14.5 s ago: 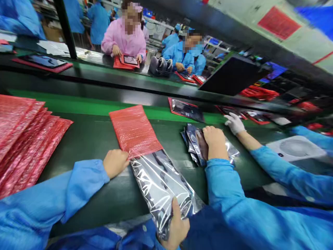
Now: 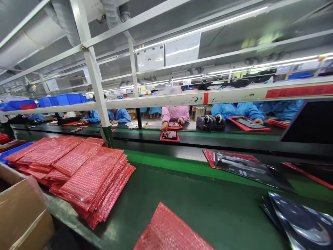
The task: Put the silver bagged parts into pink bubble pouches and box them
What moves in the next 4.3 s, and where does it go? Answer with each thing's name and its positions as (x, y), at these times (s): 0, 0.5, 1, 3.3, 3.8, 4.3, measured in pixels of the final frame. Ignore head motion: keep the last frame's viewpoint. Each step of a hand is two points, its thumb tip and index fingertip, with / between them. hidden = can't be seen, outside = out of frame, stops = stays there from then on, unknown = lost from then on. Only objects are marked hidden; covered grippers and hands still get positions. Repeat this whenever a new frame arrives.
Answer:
pink bubble pouch: hidden (192, 211) (191, 204) (111, 158) stops
pink bubble pouch: (226, 157) (226, 157) (226, 157) (226, 157) (226, 157) (178, 154)
silver bagged part: (250, 170) (250, 170) (250, 170) (250, 170) (208, 162) (193, 164)

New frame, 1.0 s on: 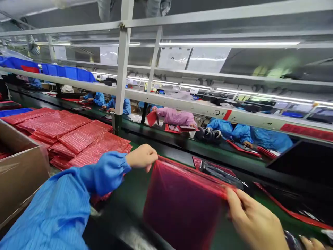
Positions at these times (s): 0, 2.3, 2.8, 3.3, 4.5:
pink bubble pouch: (185, 205) (114, 147) stops
pink bubble pouch: (208, 167) (208, 167) (208, 167) (177, 157) (171, 174)
silver bagged part: (223, 174) (223, 174) (199, 171) (189, 169) outside
left hand: (154, 161)/(150, 167) (175, 200)/(169, 206) (182, 204)/(180, 210) (179, 191)/(180, 197) (160, 152)/(160, 150)

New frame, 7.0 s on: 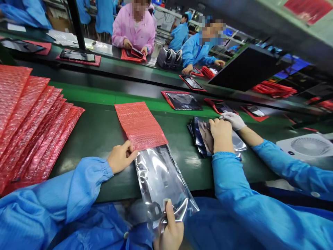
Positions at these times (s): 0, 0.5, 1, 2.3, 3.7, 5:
pink bubble pouch: (140, 126) (117, 112) (117, 109) (143, 114) (145, 113) (154, 123)
silver bagged part: hidden (139, 158) (126, 152) (133, 147) (130, 151) hidden
left hand: (137, 152)/(132, 152) (119, 132)/(117, 126) (112, 127)/(111, 121) (105, 124)/(110, 111) (102, 145)/(108, 146) (102, 132)/(109, 129)

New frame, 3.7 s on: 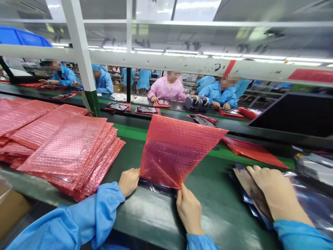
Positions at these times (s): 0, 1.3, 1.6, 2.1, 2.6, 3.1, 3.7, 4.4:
pink bubble pouch: (174, 151) (183, 162) (171, 160) (163, 154) (160, 169) (161, 169) (168, 159) (170, 145)
silver bagged part: (159, 186) hidden hidden (159, 192) (162, 194) (163, 194) hidden hidden
left hand: (135, 174)/(139, 176) (142, 161)/(145, 160) (144, 169)/(145, 168) (149, 174)/(144, 165) (147, 179)/(141, 181) (145, 168)/(142, 171) (148, 146)/(151, 147) (138, 117)/(142, 112)
right hand: (181, 190)/(178, 182) (182, 179)/(179, 179) (172, 186)/(169, 186) (180, 188)/(175, 184) (193, 199)/(182, 185) (186, 189)/(179, 179) (194, 166)/(197, 175) (192, 127)/(197, 137)

